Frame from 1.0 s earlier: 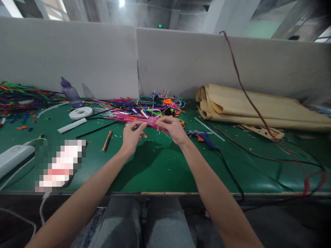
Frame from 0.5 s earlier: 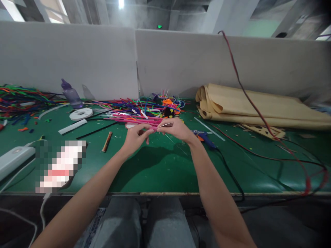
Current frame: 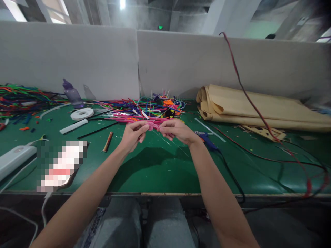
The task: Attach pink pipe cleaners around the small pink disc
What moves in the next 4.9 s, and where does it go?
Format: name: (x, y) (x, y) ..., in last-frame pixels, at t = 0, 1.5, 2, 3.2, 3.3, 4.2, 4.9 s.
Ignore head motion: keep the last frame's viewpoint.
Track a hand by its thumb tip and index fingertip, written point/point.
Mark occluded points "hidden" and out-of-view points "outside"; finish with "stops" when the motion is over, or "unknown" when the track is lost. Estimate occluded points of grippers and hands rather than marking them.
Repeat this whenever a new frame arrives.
small pink pipe-cleaner disc with thin white spokes: (151, 126) (145, 123) (151, 123) (151, 124) (150, 124) (148, 126) (140, 120)
left hand: (150, 126)/(150, 128) (144, 121)/(142, 122) (149, 126)/(143, 115) (146, 125)/(148, 126) (146, 126)/(148, 128) (145, 124)/(142, 127) (138, 118)/(135, 123)
right hand: (160, 130)/(159, 132) (146, 128)/(144, 125) (157, 124)/(152, 122) (159, 119)/(158, 121) (160, 120)/(158, 122) (162, 129)/(160, 130) (158, 125)/(155, 126)

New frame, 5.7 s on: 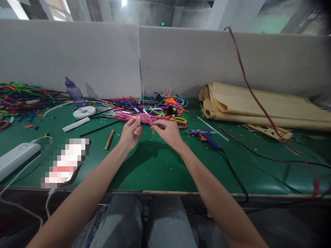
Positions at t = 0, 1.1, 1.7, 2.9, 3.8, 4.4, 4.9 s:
left hand: (143, 117)/(138, 123) (151, 125)/(145, 111) (151, 124)/(148, 116) (146, 119)/(141, 114) (147, 120)/(145, 116) stops
right hand: (153, 125)/(150, 127) (160, 122)/(152, 117) (161, 121)/(153, 115) (150, 125)/(151, 119) (152, 120)/(151, 123) (151, 121)/(153, 125) (152, 121)/(153, 125)

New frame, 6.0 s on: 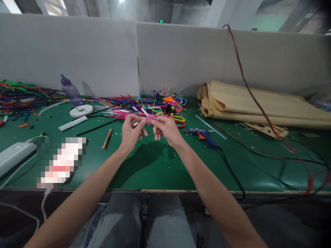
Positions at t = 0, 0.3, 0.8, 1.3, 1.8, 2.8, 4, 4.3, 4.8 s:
left hand: (147, 120)/(140, 120) (147, 121)/(138, 122) (147, 120)/(140, 121) (147, 120)/(145, 122) (144, 118)/(141, 122) (144, 118)/(139, 121) (144, 118)/(141, 114) (150, 122)/(151, 120) (147, 120)/(147, 121)
right hand: (151, 121)/(151, 123) (151, 121)/(152, 124) (150, 121)/(151, 124) (154, 118)/(153, 122) (154, 119)/(150, 119) (150, 124)/(148, 125) (155, 123)/(155, 127) (156, 128)/(155, 132) (153, 124)/(153, 123)

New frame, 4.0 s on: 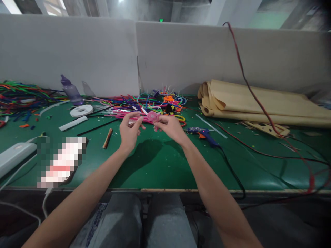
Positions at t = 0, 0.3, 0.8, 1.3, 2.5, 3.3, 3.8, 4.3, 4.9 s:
left hand: (143, 118)/(140, 114) (149, 121)/(151, 119) (147, 119)/(146, 120) (146, 119)/(146, 120) (145, 118)/(145, 116) (149, 122)/(146, 117) (148, 122)/(143, 120) (150, 123)/(145, 116) (149, 122)/(145, 117)
right hand: (155, 123)/(154, 127) (156, 128)/(155, 132) (153, 123)/(153, 123) (152, 125)/(151, 120) (150, 122)/(148, 123) (149, 119)/(149, 120) stops

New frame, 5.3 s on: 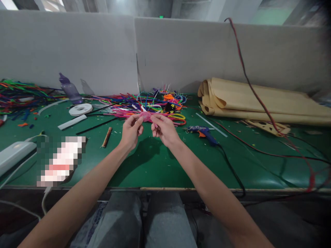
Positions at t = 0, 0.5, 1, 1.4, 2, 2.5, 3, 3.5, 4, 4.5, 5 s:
left hand: (145, 117)/(144, 118) (145, 118)/(143, 118) (149, 121)/(148, 115) (147, 122)/(148, 115) (147, 120)/(147, 117) (146, 121)/(146, 117) (145, 121)/(142, 119) (146, 119)/(143, 120) (146, 120)/(143, 120) (146, 120)/(144, 119) (150, 122)/(147, 118)
right hand: (150, 116)/(150, 117) (148, 119)/(148, 119) (150, 118)/(150, 119) (151, 118)/(151, 119) (151, 120)/(150, 121) (150, 120)/(149, 118) (149, 121)/(150, 120) (149, 121)/(151, 122) stops

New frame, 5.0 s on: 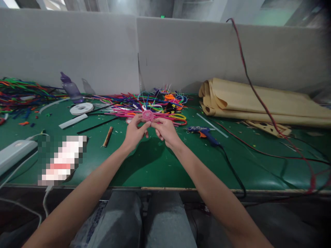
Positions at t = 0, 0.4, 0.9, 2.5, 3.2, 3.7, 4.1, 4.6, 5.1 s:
right hand: (150, 123)/(150, 124) (150, 122)/(150, 122) (150, 122)/(151, 124) (153, 121)/(153, 124) (149, 121)/(150, 125) (150, 120)/(149, 123) (149, 120)/(150, 124) (153, 119)/(154, 117) (152, 122)/(148, 113)

